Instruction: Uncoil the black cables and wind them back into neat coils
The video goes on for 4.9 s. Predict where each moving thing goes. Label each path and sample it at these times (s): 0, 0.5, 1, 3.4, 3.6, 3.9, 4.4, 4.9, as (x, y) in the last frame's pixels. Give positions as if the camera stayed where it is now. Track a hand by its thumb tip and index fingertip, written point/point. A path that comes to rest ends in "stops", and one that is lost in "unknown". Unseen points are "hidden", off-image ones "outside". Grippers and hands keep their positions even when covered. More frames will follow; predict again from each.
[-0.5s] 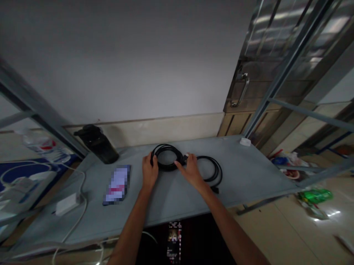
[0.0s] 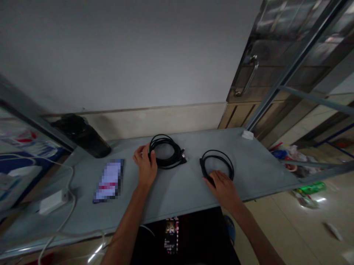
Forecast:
black cable: (217, 166) (219, 166) (220, 166) (229, 179) (222, 175) (187, 198) (184, 195) (178, 159)
left hand: (154, 152)/(150, 144) (145, 148)/(144, 146) (145, 149)/(143, 147) (98, 196)/(107, 192) (124, 196)/(132, 191) (158, 191)/(166, 183) (167, 182)/(172, 175) (169, 150)/(166, 147)

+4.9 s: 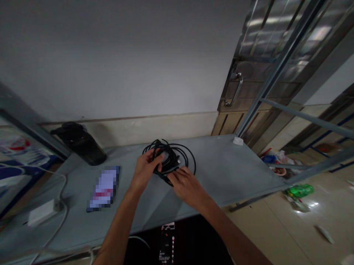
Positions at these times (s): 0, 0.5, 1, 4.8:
black cable: (174, 162) (159, 158) hidden hidden
black cable: (163, 158) (159, 159) (160, 159) (180, 158)
left hand: (165, 155)/(163, 153) (147, 154)/(142, 147) (152, 155)/(142, 146) (172, 170)/(169, 150)
right hand: (166, 183)/(168, 180) (168, 167)/(163, 161) (172, 158)/(176, 148) unknown

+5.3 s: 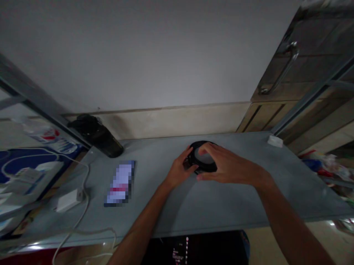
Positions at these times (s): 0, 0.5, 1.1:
black cable: (202, 157) (215, 155) (241, 152)
left hand: (198, 166)/(194, 148) (178, 150)/(178, 148) (174, 149)/(175, 148)
right hand: (200, 180)/(202, 160) (207, 171)/(212, 163) (239, 161)/(237, 158)

